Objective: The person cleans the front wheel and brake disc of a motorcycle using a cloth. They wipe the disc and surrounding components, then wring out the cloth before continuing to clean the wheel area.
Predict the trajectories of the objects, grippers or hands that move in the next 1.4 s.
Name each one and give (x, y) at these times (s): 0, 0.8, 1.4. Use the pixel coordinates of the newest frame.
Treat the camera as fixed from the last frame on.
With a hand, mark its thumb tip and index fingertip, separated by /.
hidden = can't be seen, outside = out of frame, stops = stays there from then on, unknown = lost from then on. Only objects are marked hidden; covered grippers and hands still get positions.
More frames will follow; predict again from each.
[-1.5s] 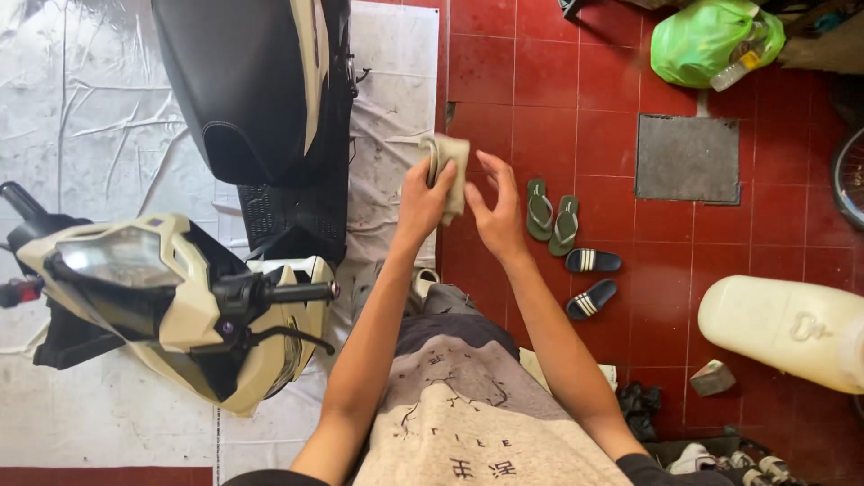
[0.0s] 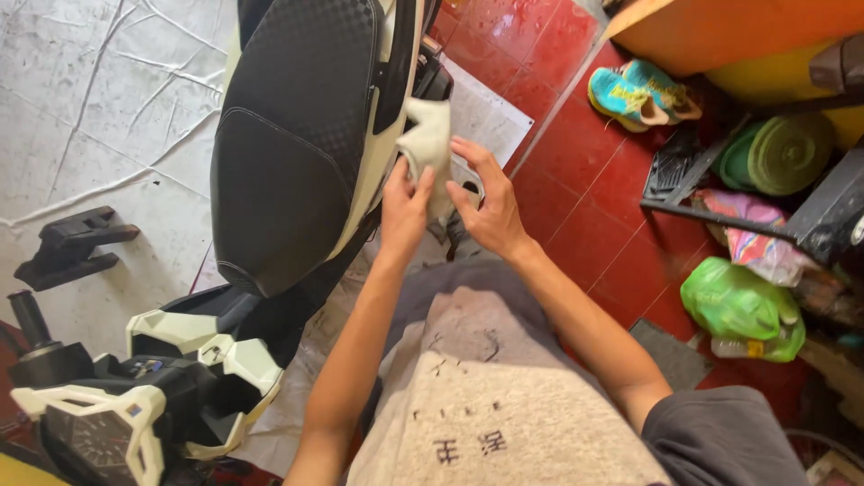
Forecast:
folded beige cloth: (428, 142) (410, 122) (451, 85)
left hand: (426, 169)/(424, 150) (410, 142)/(409, 117) (452, 102)/(450, 76)
right hand: (447, 179)/(452, 144) (415, 166)/(427, 135) (468, 113)/(464, 98)

